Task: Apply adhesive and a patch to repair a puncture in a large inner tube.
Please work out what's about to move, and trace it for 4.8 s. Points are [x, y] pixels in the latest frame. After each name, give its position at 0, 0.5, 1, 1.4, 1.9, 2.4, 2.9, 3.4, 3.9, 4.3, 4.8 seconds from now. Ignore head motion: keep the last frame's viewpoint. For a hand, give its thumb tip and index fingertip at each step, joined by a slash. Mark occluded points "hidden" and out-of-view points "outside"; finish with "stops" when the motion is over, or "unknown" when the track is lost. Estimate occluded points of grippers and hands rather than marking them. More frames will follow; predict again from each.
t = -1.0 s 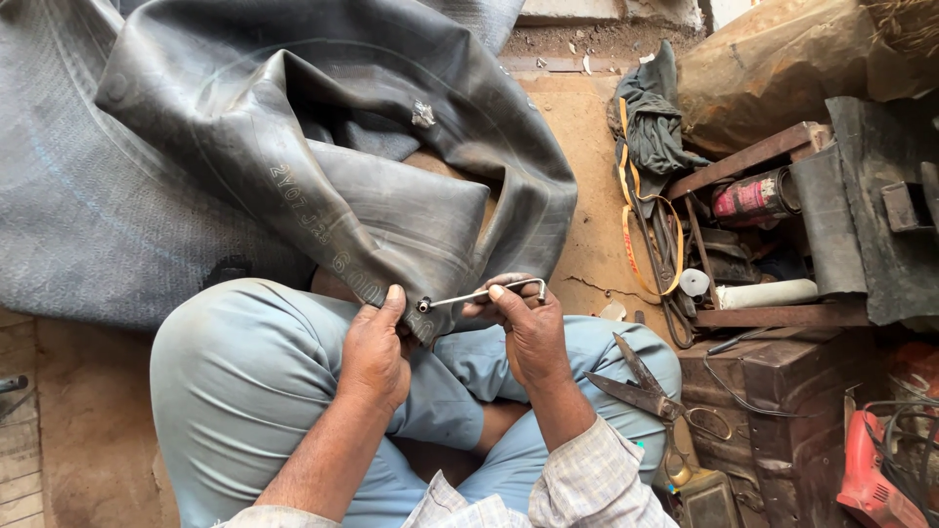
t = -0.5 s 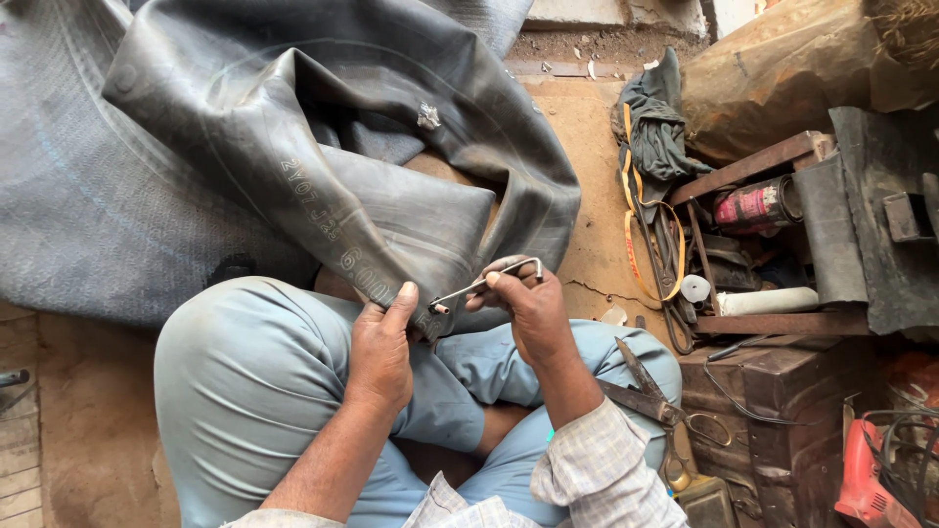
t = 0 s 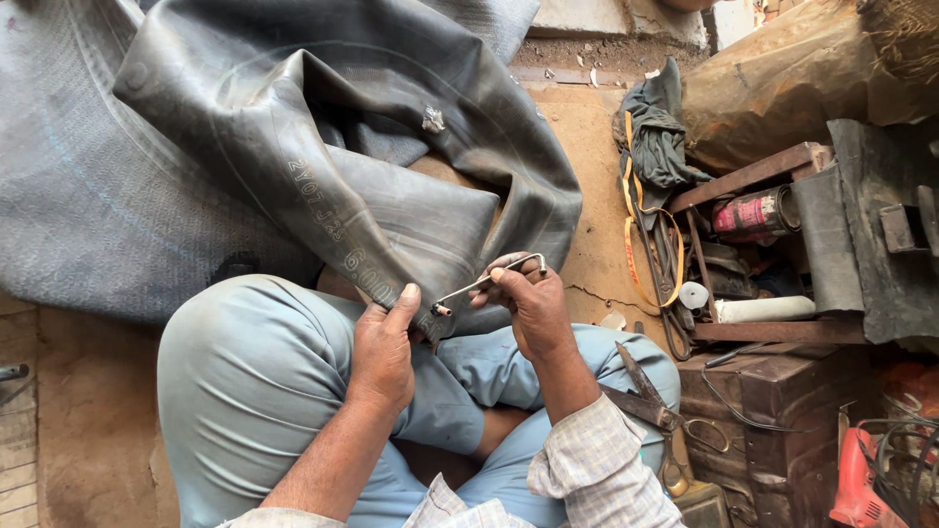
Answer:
large black rubber inner tube: [370, 155] [371, 158] [371, 159] [363, 161] [349, 161] [352, 162] [359, 160] stops
bent metal valve stem: [493, 276] [497, 285] [510, 293] [495, 281] [469, 268] [474, 262] [482, 264] [483, 268] [483, 271] [489, 357] [482, 352]
right hand: [498, 272]/[494, 270] [506, 279]/[500, 275] [521, 291]/[515, 285] [495, 278]/[489, 273] [465, 261]/[460, 255] [469, 255]/[465, 249] [486, 259]/[479, 254] [488, 261]/[482, 256] [489, 266]/[485, 262] [491, 364]/[494, 350] [479, 360]/[474, 345]

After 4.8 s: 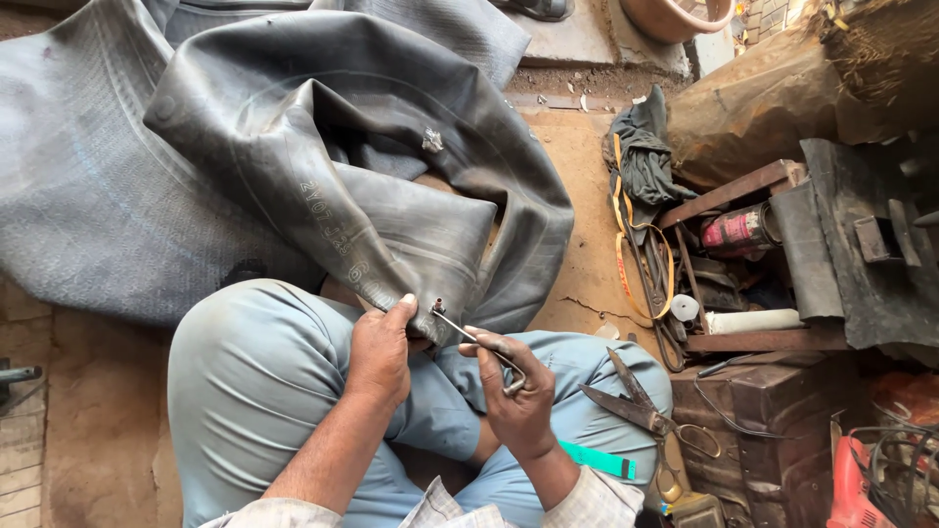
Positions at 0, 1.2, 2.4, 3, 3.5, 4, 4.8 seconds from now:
bent metal valve stem: [484, 345] [494, 333] [461, 351] [500, 344] [497, 283] stops
right hand: [481, 353]/[476, 338] [503, 340]/[492, 332] [461, 361]/[459, 347] [498, 349]/[493, 336] [513, 277]/[501, 275] [498, 273]/[487, 272] [508, 279]/[498, 277]

